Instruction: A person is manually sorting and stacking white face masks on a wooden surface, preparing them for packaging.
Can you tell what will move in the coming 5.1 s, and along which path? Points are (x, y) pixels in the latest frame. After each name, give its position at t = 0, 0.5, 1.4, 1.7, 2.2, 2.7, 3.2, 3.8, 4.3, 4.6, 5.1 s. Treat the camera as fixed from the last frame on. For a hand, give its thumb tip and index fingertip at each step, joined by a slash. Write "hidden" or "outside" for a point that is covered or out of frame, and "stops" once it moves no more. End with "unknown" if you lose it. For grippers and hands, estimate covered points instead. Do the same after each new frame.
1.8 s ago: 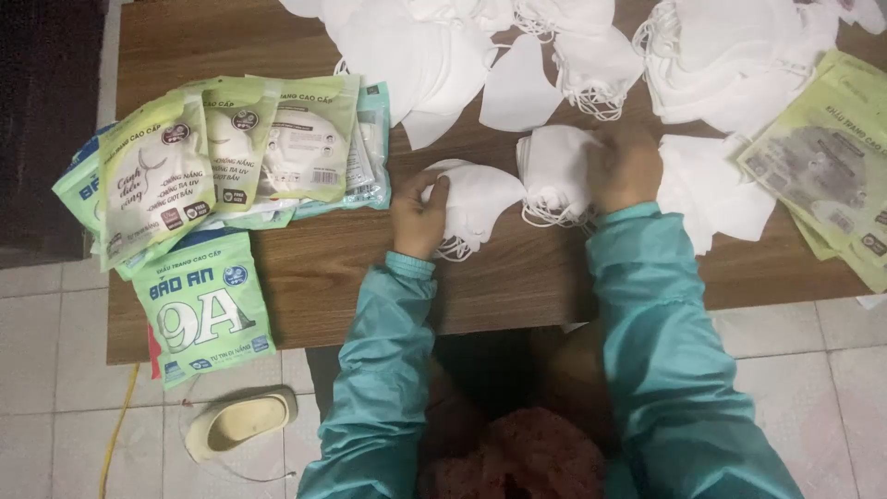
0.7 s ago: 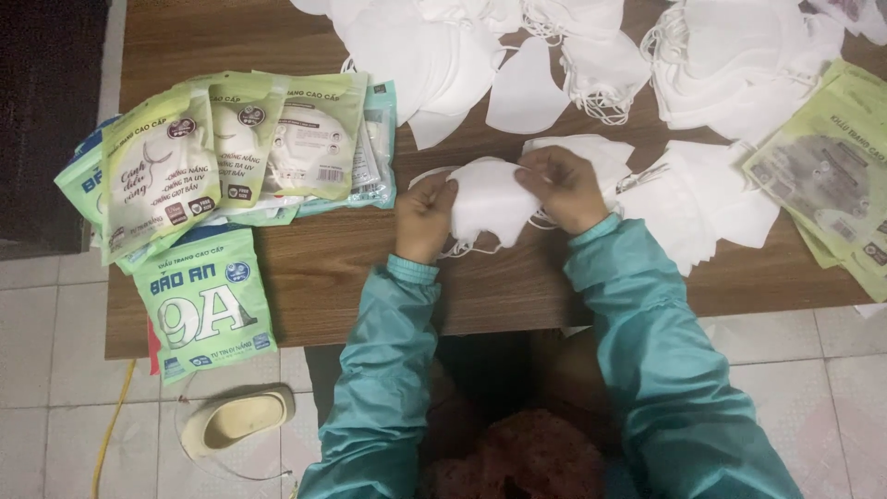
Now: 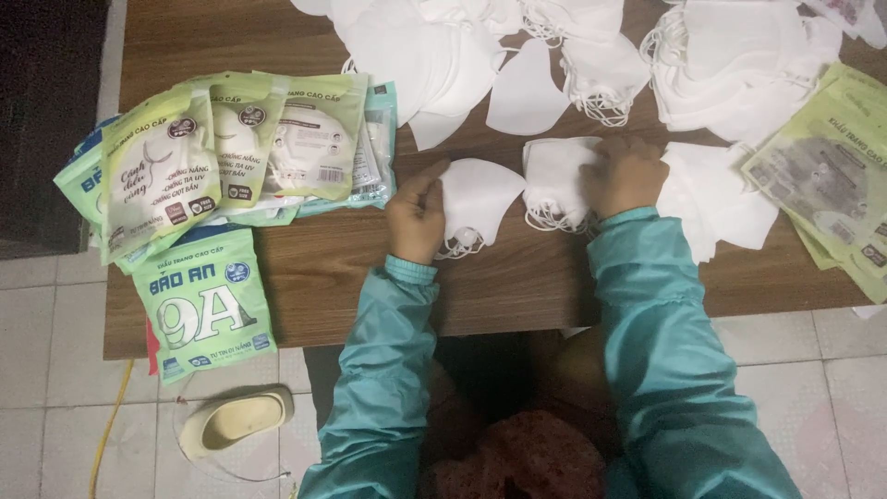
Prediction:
white face mask: (561, 173) (547, 178) (486, 202) (481, 208) (470, 189) (470, 189) (470, 189) hidden hidden hidden hidden
white face mask: hidden hidden (566, 169) (566, 169) (566, 169) (566, 169) (563, 170) (483, 206) (477, 197) (477, 197) hidden
white face mask: hidden hidden hidden hidden hidden hidden hidden (575, 166) (575, 166) (578, 169) (501, 191)
left hand: (434, 181)/(446, 167) (437, 181)/(443, 168) (444, 175)/(448, 169) (440, 174)/(445, 168) (438, 181)/(451, 165) (434, 183)/(446, 167) (435, 181)/(445, 166) (458, 180)/(459, 174) (439, 175)/(440, 163) (442, 184)/(448, 170) (460, 177)/(453, 174)
right hand: (589, 167)/(600, 150) (591, 151)/(594, 144) (515, 186)/(521, 166) (505, 198)/(514, 172) (572, 166)/(587, 141) (574, 185)/(611, 134) (597, 161)/(613, 151) (502, 195)/(514, 185) (584, 170)/(626, 127) (619, 145)/(623, 133) (527, 158)/(527, 147)

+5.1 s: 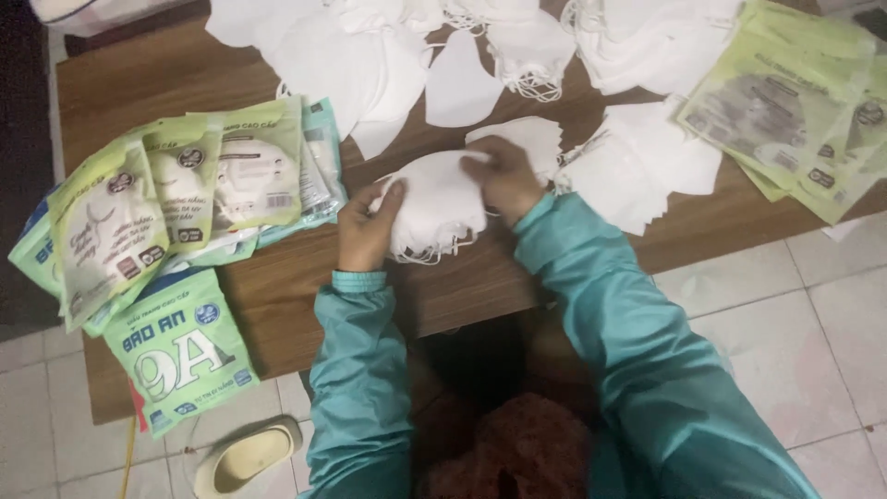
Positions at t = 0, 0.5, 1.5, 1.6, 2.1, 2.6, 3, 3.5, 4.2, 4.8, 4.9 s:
white face mask: (524, 141) (524, 141) (441, 187) (437, 190) (405, 191) (405, 191) (405, 191) (405, 191) hidden hidden hidden
white face mask: hidden hidden (516, 157) (516, 157) (516, 157) (516, 157) (487, 165) (481, 131) (431, 208) stops
left hand: (400, 190)/(395, 188) (394, 194)/(395, 194) (391, 190)/(397, 188) (392, 189)/(398, 186) (365, 185)/(362, 172) (352, 187)/(354, 168) (373, 192)/(378, 176) (373, 193)/(377, 177) (399, 190)/(397, 181) (387, 193)/(389, 181) (387, 193)/(387, 183)
right hand: (464, 160)/(463, 148) (530, 146)/(547, 102) (477, 154)/(480, 143) (471, 159)/(474, 148) (511, 145)/(519, 124) (518, 160)/(535, 125) (534, 135)/(533, 130) (549, 108)/(543, 105) (467, 166)/(459, 162) (516, 166)/(540, 125) (521, 162)/(538, 123)

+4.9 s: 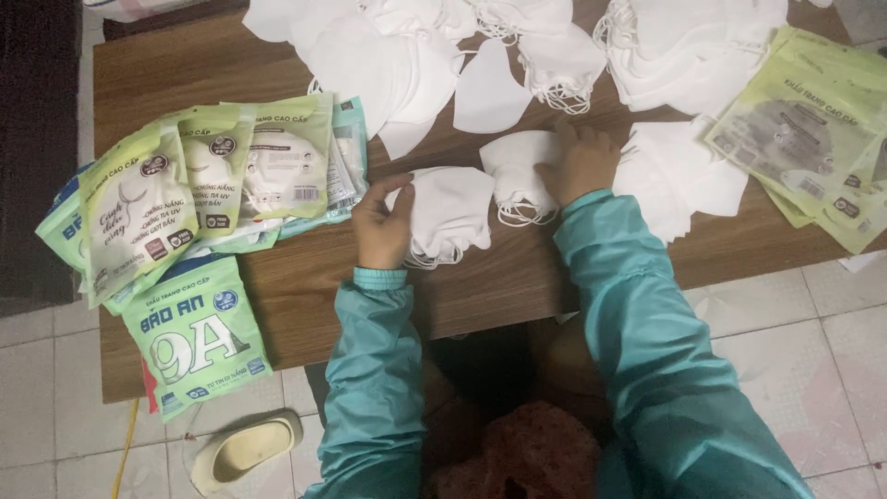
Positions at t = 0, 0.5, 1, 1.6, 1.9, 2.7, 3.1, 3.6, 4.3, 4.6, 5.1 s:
white face mask: (520, 165) (523, 143) (461, 182) (438, 199) (438, 199) (438, 199) (438, 199) hidden hidden hidden hidden
white face mask: hidden hidden hidden (522, 167) (522, 167) (522, 167) (523, 158) (452, 196) (437, 193) stops
white face mask: hidden hidden hidden hidden hidden hidden hidden (512, 171) (512, 171) (512, 171) (486, 173)
left hand: (409, 188)/(410, 178) (401, 192)/(416, 180) (396, 176)/(415, 178) (408, 190)/(406, 190) (406, 194)/(406, 191) (400, 184)/(406, 180) (396, 183)/(402, 177) (416, 185)/(427, 181) (400, 186)/(408, 176) (400, 187)/(408, 179) (407, 184)/(417, 179)
right hand: (541, 167)/(561, 129) (578, 114)/(578, 108) (514, 141)/(512, 135) (528, 172)/(560, 127) (533, 172)/(559, 140) (551, 168)/(556, 154) (556, 150)/(552, 147) (488, 185)/(483, 181) (546, 176)/(546, 163) (545, 179)/(544, 167) (520, 181)/(509, 168)

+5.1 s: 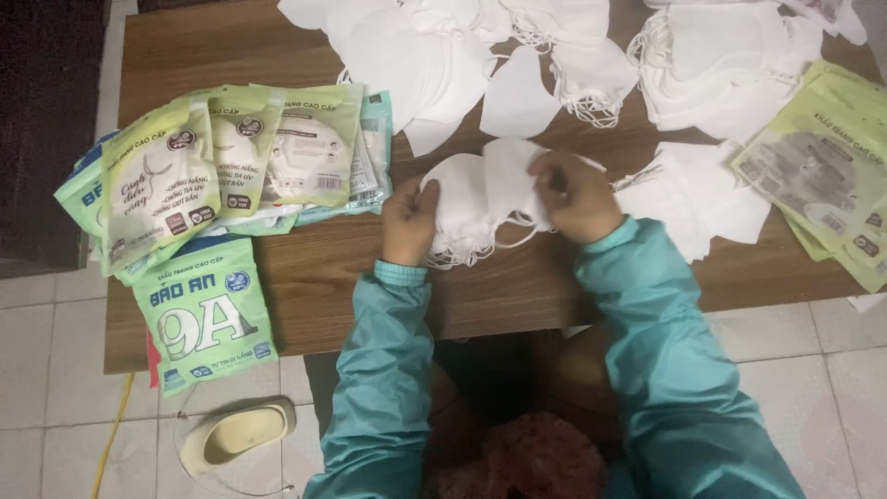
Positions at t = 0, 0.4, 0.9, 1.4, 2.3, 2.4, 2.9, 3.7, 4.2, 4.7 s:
white face mask: (516, 176) (470, 198) (457, 191) (457, 191) hidden hidden hidden hidden hidden hidden
white face mask: hidden (550, 176) (550, 176) (538, 178) (466, 199) (461, 196) (449, 203) hidden hidden hidden
white face mask: hidden hidden hidden hidden (562, 175) (562, 175) (532, 178) (473, 189) (465, 191) (388, 158)
stack of white face masks: hidden hidden hidden hidden hidden hidden hidden (460, 244) (460, 244) (447, 223)
left hand: (429, 182)/(438, 178) (439, 184)/(447, 184) (415, 180)/(404, 159) (424, 189)/(431, 173) (443, 188)/(446, 188) (431, 185)/(435, 181) (415, 186)/(419, 186) (432, 184)/(442, 185) (439, 183)/(447, 183) (357, 160)/(327, 172)
right hand: (541, 188)/(531, 174) (502, 197)/(491, 183) (555, 190)/(554, 170) (550, 206)/(552, 180) (483, 205)/(479, 191) (502, 190)/(500, 175) (550, 189)/(552, 168) (512, 192)/(511, 180) (474, 205)/(478, 195) (458, 219)/(455, 201)

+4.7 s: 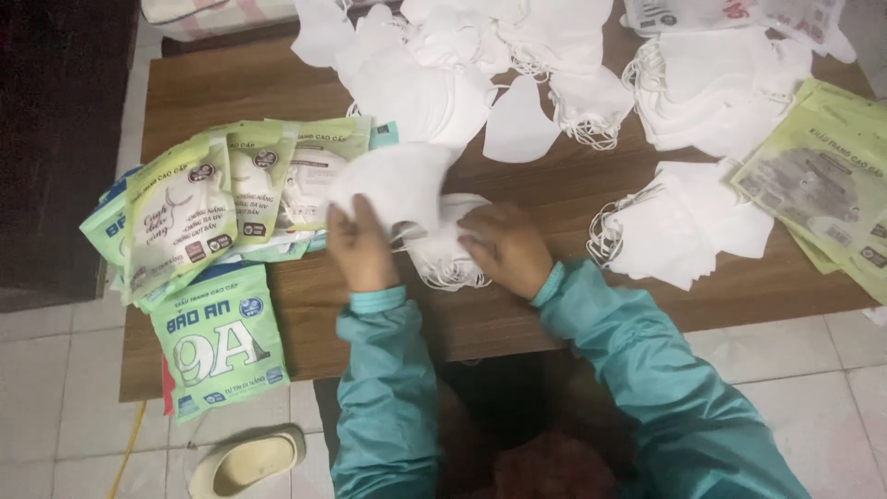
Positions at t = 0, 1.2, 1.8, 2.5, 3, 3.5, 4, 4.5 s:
white face mask: (394, 183) (460, 209) (464, 221) hidden hidden hidden hidden hidden
stack of white face masks: (450, 244) (555, 200) (545, 207) stops
white face mask: hidden hidden (553, 177) (492, 205) (481, 210) (463, 209) (464, 221) (453, 210)
left hand: (364, 186)/(336, 197) (423, 208)/(418, 183) (434, 206)/(430, 187) (430, 187)/(439, 181) (426, 189)/(444, 186) (396, 186)/(416, 189) (430, 190)/(433, 191) (424, 195)/(411, 163)
right hand: (461, 240)/(459, 222) (563, 185)/(593, 141) (588, 151)/(586, 141) (542, 158)/(542, 155) (520, 171)/(518, 166) (519, 186)/(520, 174) (508, 193)/(506, 182) (547, 190)/(580, 143)

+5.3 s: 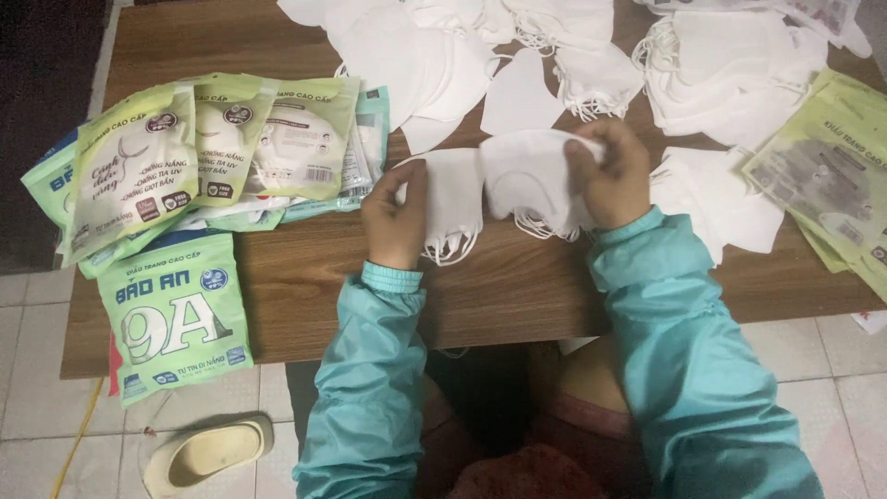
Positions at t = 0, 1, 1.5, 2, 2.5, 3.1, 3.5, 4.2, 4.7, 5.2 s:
white face mask: (534, 173) (465, 203) (458, 201) (458, 201) hidden hidden hidden hidden hidden hidden
white face mask: hidden (550, 171) (549, 173) (527, 185) (488, 207) (496, 198) (482, 216) (462, 202) hidden hidden
white face mask: hidden hidden hidden hidden (555, 161) (555, 161) (555, 161) (555, 161) (490, 186) (470, 206)
left hand: (420, 173)/(423, 162) (430, 177)/(435, 171) (425, 175)/(433, 172) (428, 177)/(432, 173) (444, 177)/(454, 179) (429, 172)/(437, 175) (455, 183)/(453, 180) (422, 188)/(427, 166) (440, 172)/(439, 180) (441, 180)/(441, 177)
right hand: (567, 145)/(571, 134) (553, 188)/(587, 141) (574, 161)/(581, 151) (559, 146)/(562, 137) (517, 166)/(516, 161) (536, 161)/(541, 143) (511, 178)/(510, 168) (557, 186)/(574, 152) (521, 173)/(531, 158) (556, 181)/(574, 148)

